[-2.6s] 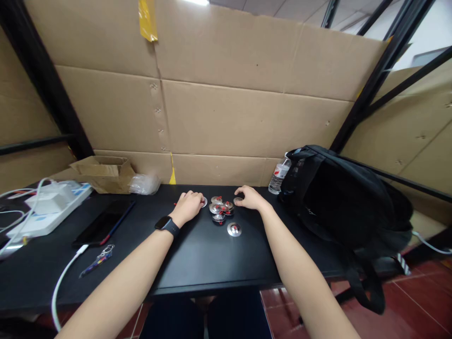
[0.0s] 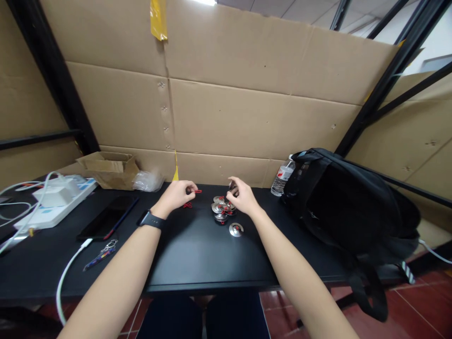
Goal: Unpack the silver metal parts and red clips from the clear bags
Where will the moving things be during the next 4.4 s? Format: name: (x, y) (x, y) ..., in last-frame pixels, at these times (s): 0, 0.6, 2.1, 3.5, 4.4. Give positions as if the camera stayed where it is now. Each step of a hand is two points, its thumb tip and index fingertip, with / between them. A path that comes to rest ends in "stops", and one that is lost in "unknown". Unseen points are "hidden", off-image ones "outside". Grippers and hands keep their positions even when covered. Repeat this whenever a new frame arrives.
round silver metal part: (232, 188) (241, 199) hidden hidden hidden
small red clip: (196, 191) (184, 200) hidden hidden hidden
round silver metal part: hidden (219, 200) (213, 192) (241, 200) hidden
small red clip: hidden hidden (211, 193) (183, 199) hidden
left hand: (194, 194)/(197, 193) (187, 208)/(188, 195) (211, 195)/(215, 194) (187, 201)/(188, 201) (212, 198)/(215, 197)
right hand: (230, 194)/(227, 180) (242, 204)/(239, 197) (219, 197)/(215, 190) (239, 207)/(239, 199) (229, 190)/(230, 192)

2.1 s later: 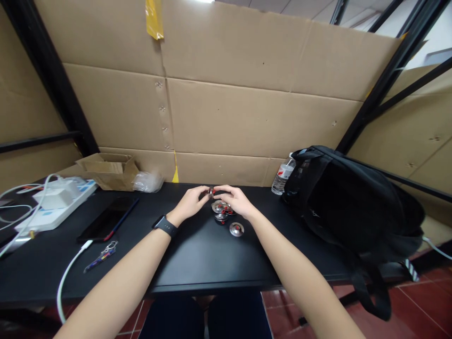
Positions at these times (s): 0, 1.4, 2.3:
round silver metal part: (212, 192) (241, 199) hidden
small red clip: (210, 193) (182, 199) hidden
left hand: (210, 195)/(214, 194) (186, 201)/(187, 202) (210, 198)/(214, 197)
right hand: (218, 197)/(214, 190) (238, 207)/(238, 198) (228, 190)/(230, 192)

